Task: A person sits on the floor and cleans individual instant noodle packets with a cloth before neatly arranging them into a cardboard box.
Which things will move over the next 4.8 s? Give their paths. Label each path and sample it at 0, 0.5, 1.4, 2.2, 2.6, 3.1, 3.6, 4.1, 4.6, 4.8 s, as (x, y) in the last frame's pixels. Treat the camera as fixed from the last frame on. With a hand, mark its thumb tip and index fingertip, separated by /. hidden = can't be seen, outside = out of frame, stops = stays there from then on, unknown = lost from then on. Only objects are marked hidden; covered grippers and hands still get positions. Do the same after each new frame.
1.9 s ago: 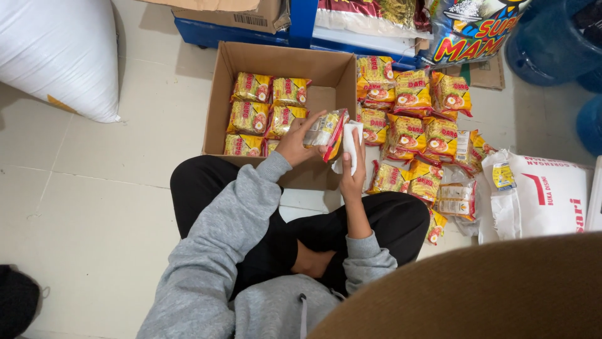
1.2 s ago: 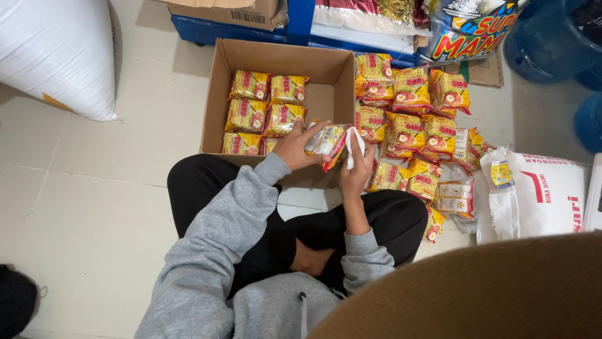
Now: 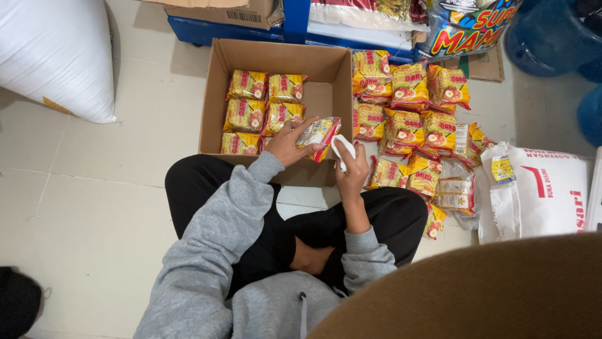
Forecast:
white cloth: (343, 150) (339, 155) (347, 149) (316, 163) (316, 162) (348, 147) (339, 147) (334, 150) stops
left hand: (322, 145)/(318, 118) (321, 144)/(316, 117) (319, 147)/(321, 125) (311, 134)/(318, 122) (309, 133)/(314, 121) (313, 135)/(317, 121) stops
right hand: (343, 151)/(336, 141) (335, 150)/(330, 143) (346, 149)/(339, 139) (310, 164)/(302, 154) (313, 162)/(306, 149) (347, 148)/(350, 131) (335, 151)/(336, 132) stops

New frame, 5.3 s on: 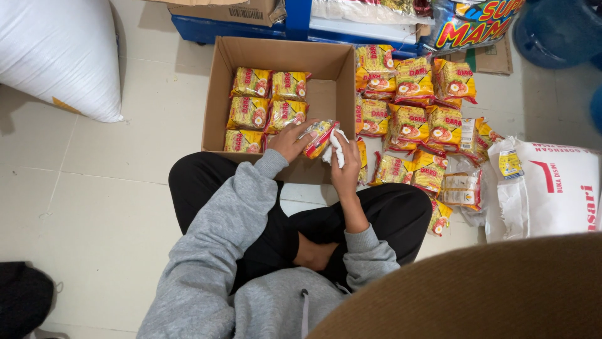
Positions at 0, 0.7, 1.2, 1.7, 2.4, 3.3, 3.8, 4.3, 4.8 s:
yellow instant noodle packet: (318, 137) (320, 140) (318, 136) (315, 130) (314, 126) (314, 125) stops
white cloth: (335, 147) (346, 144) (334, 149) (333, 160) (329, 164) (326, 166) (325, 166) (323, 167) (319, 170)
left hand: (316, 134)/(319, 120) (319, 141)/(322, 120) (316, 140)/(317, 118) (322, 147)/(319, 111) (321, 146)/(318, 108) (321, 145)/(316, 108) (321, 144)/(315, 107) (320, 144)/(314, 107) (318, 140)/(311, 104)
right hand: (335, 148)/(335, 130) (344, 148)/(342, 131) (333, 152)/(334, 134) (334, 149)/(337, 134) (326, 154)/(328, 141) (322, 156)/(324, 144) (320, 157)/(322, 144) (318, 159)/(320, 144) (314, 161)/(316, 147)

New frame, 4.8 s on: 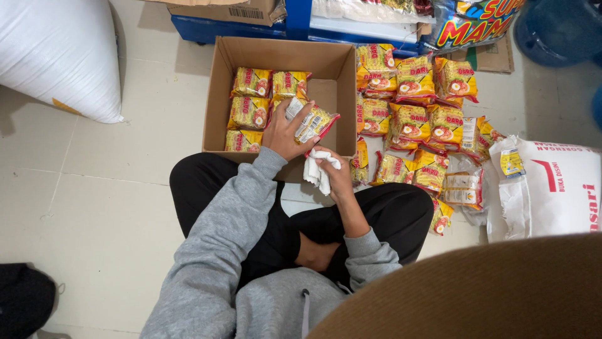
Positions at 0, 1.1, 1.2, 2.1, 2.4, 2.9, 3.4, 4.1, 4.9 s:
yellow instant noodle packet: (311, 121) (315, 121) (316, 121) (318, 123) (322, 127) (325, 132) stops
white cloth: (320, 169) (322, 168) (324, 167) (329, 165) (339, 161) (350, 156) (349, 148) (341, 145) (344, 145)
left hand: (318, 139)/(312, 103) (322, 139)/(315, 103) (322, 140)/(316, 103) (324, 143)/(320, 106) (328, 149)/(326, 112) (330, 153)/(331, 119) (330, 150)/(328, 115) (322, 141)/(321, 112) (320, 137)/(321, 115)
right hand: (315, 160)/(316, 146) (320, 157)/(319, 147) (321, 156)/(321, 146) (327, 155)/(326, 144) (340, 149)/(341, 137) (356, 146)/(360, 130) (344, 149)/(358, 132) (344, 151)/(346, 126) (349, 151)/(344, 132)

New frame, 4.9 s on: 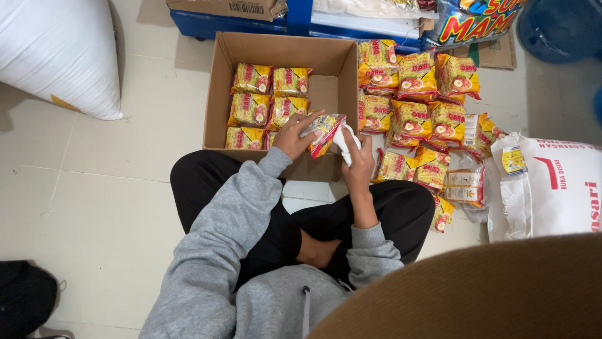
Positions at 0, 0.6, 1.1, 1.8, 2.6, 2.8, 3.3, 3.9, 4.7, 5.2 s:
white cloth: (345, 142) (345, 146) (342, 147) (327, 156) (321, 160) (323, 160) (336, 150) (338, 148) (318, 158) (303, 168)
left hand: (320, 134)/(322, 112) (321, 136)/(326, 119) (318, 134)/(325, 118) (314, 129)/(322, 117) (314, 129)/(322, 117) (316, 129)/(324, 117) (318, 132)/(325, 118) (316, 130)/(323, 118) (312, 128)/(319, 118) (309, 126)/(316, 115)
right hand: (350, 147)/(345, 128) (348, 149)/(342, 133) (343, 150)/(337, 137) (329, 158)/(318, 145) (323, 159)/(312, 149) (326, 157)/(315, 148) (340, 149)/(331, 138) (339, 151)/(338, 133) (320, 161)/(318, 143) (308, 172)/(301, 154)

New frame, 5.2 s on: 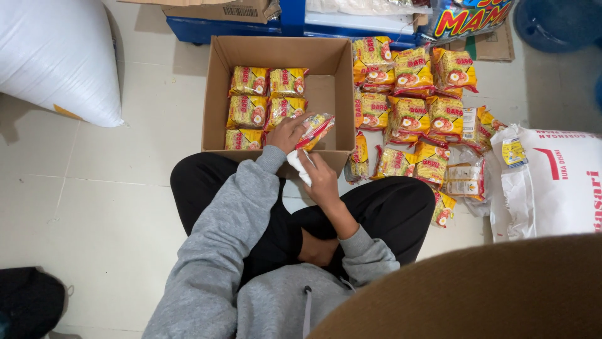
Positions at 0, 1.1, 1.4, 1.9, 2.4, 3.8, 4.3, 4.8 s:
yellow instant noodle packet: (314, 130) (342, 64) (334, 77) (322, 98) (332, 91) (325, 111) (329, 110) (326, 105)
white cloth: (299, 166) (385, 20) (332, 85) (342, 83) (331, 107) (349, 111) (356, 106) (353, 104)
left hand: (304, 124)/(311, 113) (333, 62)/(338, 40) (315, 99)/(313, 94) (324, 101)/(319, 82) (318, 105)/(323, 80) (327, 113)/(324, 89) (332, 115)/(329, 89) (335, 114)/(329, 84)
right hand: (305, 169)/(297, 152) (389, 27)/(384, 7) (326, 117)/(314, 83) (324, 117)/(327, 79) (327, 111)/(328, 83) (350, 98)/(342, 114) (350, 100)/(358, 101) (345, 102)/(354, 100)

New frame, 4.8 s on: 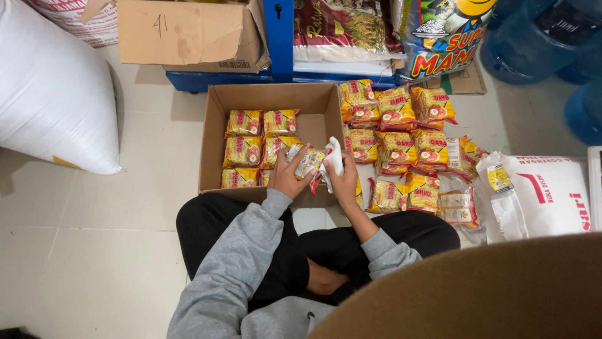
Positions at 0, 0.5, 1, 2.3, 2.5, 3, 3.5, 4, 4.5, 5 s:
white cloth: (332, 161) (333, 164) (333, 166) (339, 163) (337, 163) (336, 164) (334, 166) (328, 174) (332, 172) (325, 184)
right hand: (324, 159)/(333, 157) (328, 159)/(334, 159) (328, 160)/(332, 162) (339, 156)/(339, 159) (336, 157)/(338, 159) (337, 164)/(336, 156) (339, 165)/(333, 157) (329, 171)/(325, 160) (330, 165)/(329, 158) (319, 178)/(317, 172)

